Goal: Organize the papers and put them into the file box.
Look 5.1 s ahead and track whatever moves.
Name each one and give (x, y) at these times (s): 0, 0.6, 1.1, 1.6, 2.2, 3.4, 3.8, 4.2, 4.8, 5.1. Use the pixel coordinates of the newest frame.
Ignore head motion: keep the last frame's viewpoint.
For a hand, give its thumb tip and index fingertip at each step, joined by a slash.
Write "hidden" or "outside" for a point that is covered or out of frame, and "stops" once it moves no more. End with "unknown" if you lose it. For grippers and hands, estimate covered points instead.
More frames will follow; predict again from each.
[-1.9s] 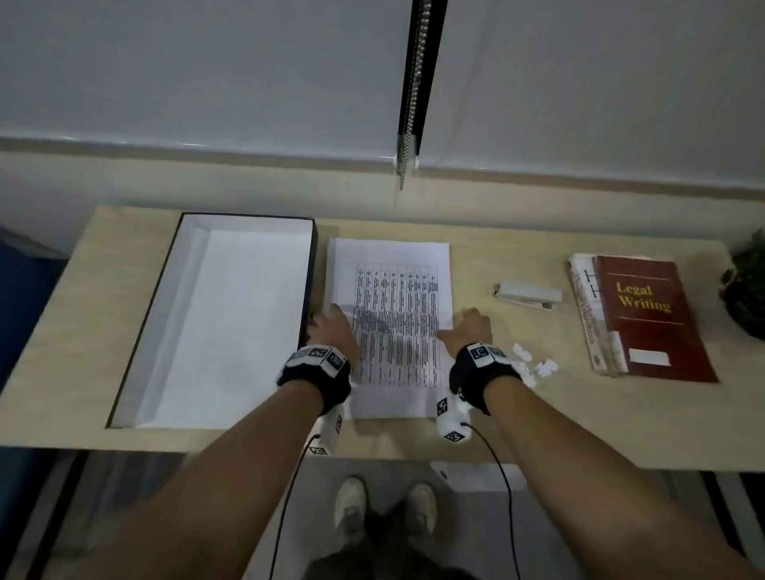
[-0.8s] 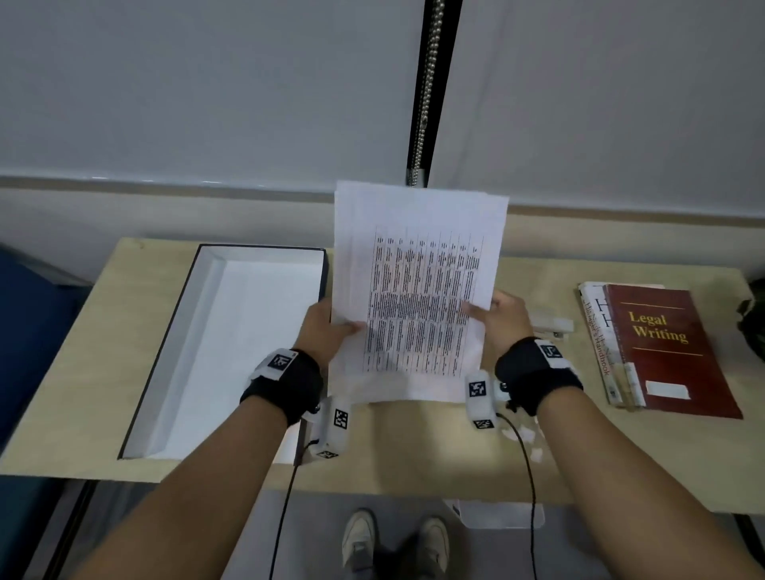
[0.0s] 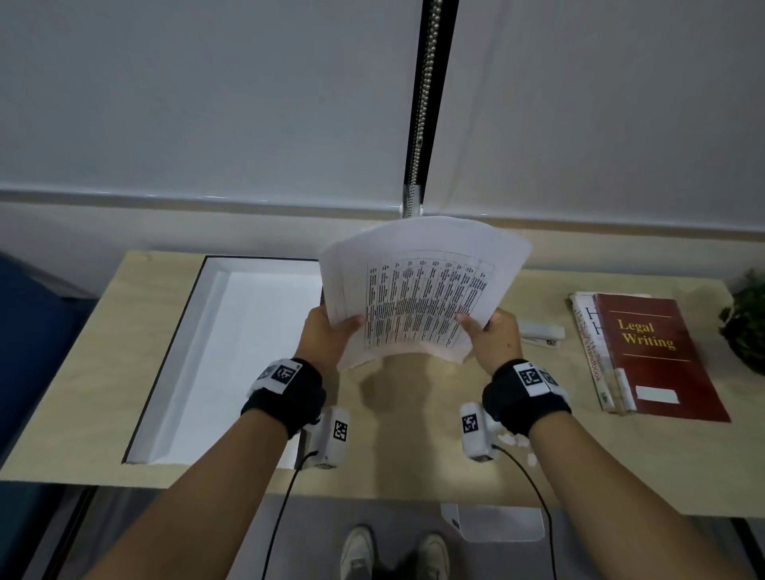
stack of printed papers: (418, 291) (380, 280) (437, 312) (435, 284) (425, 320) (436, 316) (433, 314) (416, 311) (400, 331) (409, 338)
white stapler: (539, 332) (539, 332) (539, 332) (539, 332) (539, 332) (539, 332) (539, 332) (539, 332) (518, 329) (548, 256)
left hand: (361, 316)/(359, 306) (360, 322)/(358, 322) (312, 310)/(320, 292) (350, 293)/(350, 298) (350, 333)/(348, 329) (382, 274)/(382, 270) (379, 293)/(377, 283) (372, 296)/(373, 294) (360, 291)/(355, 296) (371, 300)/(370, 303)
right hand: (460, 312)/(459, 308) (456, 328)/(454, 317) (515, 324)/(521, 304) (516, 305)/(518, 292) (495, 331)/(498, 322) (475, 311)/(474, 301) (461, 323)/(464, 315) (460, 338)/(457, 318) (521, 335)/(520, 320) (541, 244)/(555, 243)

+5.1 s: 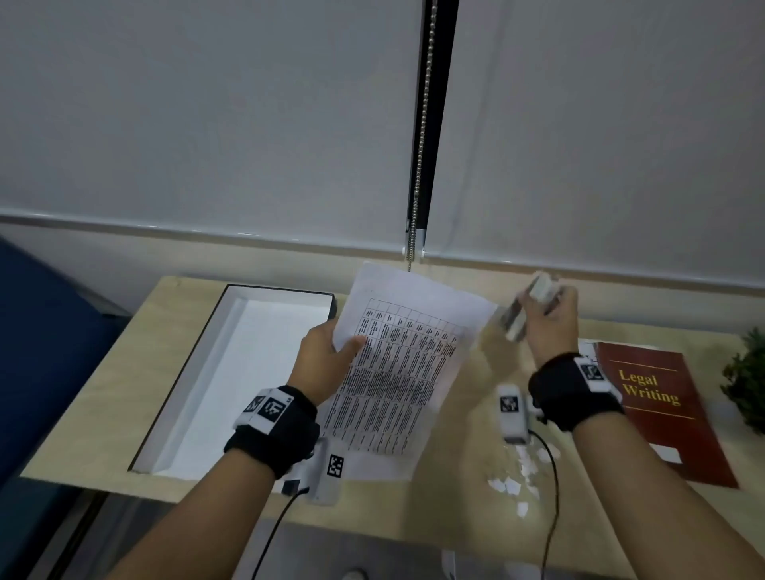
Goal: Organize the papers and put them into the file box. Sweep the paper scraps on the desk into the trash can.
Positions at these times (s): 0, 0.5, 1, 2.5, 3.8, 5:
stack of printed papers: (394, 373) (393, 397) (409, 447) (372, 368) (248, 382) hidden
white stapler: (530, 304) (448, 256) (449, 250) (534, 380) stops
left hand: (361, 334)/(361, 337) (383, 349)/(374, 356) (391, 355)/(379, 371) (329, 321)/(333, 318) (194, 413)/(206, 390) unknown
right hand: (526, 291)/(540, 291) (435, 228)/(451, 221) (435, 220)/(439, 231) (429, 377)/(421, 372) (282, 412)/(296, 364) unknown

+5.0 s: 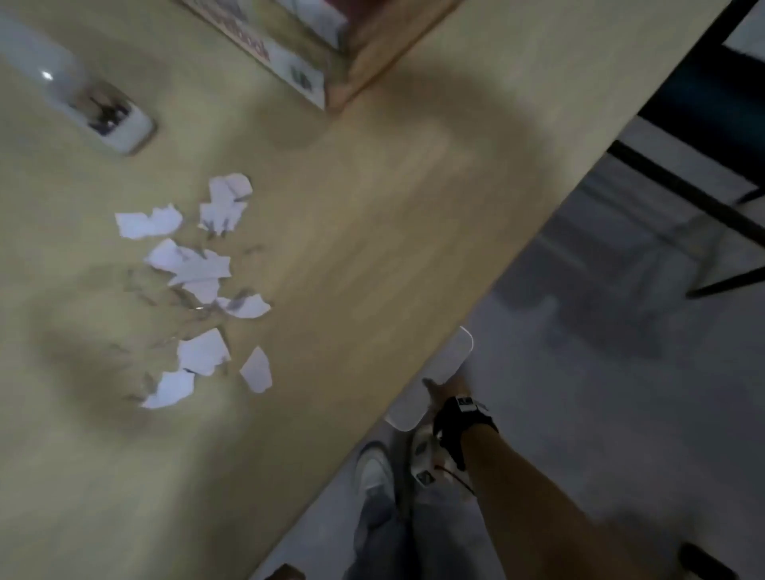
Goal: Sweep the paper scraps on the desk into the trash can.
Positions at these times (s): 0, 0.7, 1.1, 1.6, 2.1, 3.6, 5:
small white trash can: hidden hidden (451, 396) (459, 404) (444, 414) (441, 424) (464, 412)
white paper scraps: (201, 287) (201, 287) (17, 274) hidden hidden hidden hidden

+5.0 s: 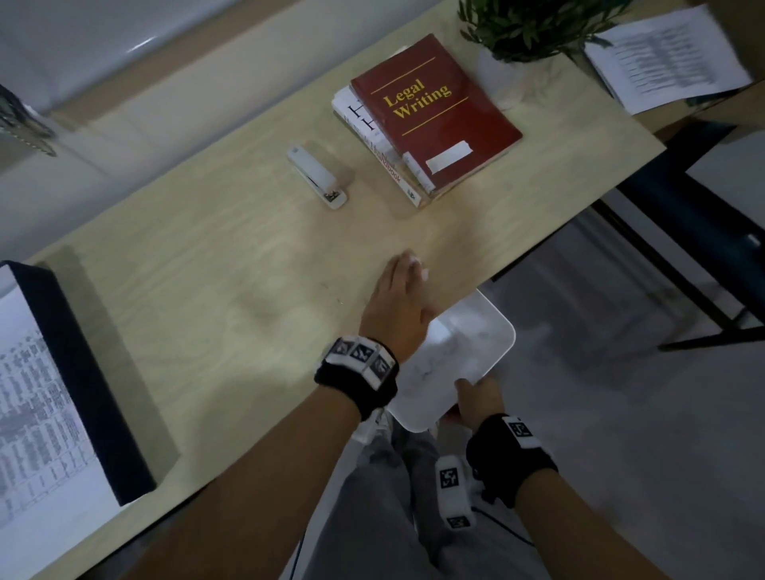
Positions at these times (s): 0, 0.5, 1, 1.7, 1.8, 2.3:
left hand: (430, 305)/(415, 266) (374, 302)/(352, 266) (412, 377)/(391, 341) (441, 391)/(412, 345) (420, 361)/(393, 316) (427, 293)/(395, 251)
right hand: (461, 388)/(454, 384) (460, 387)/(452, 378) (445, 388)/(441, 389) (450, 391)/(443, 387) (452, 388)/(443, 383) (463, 387)/(453, 376)

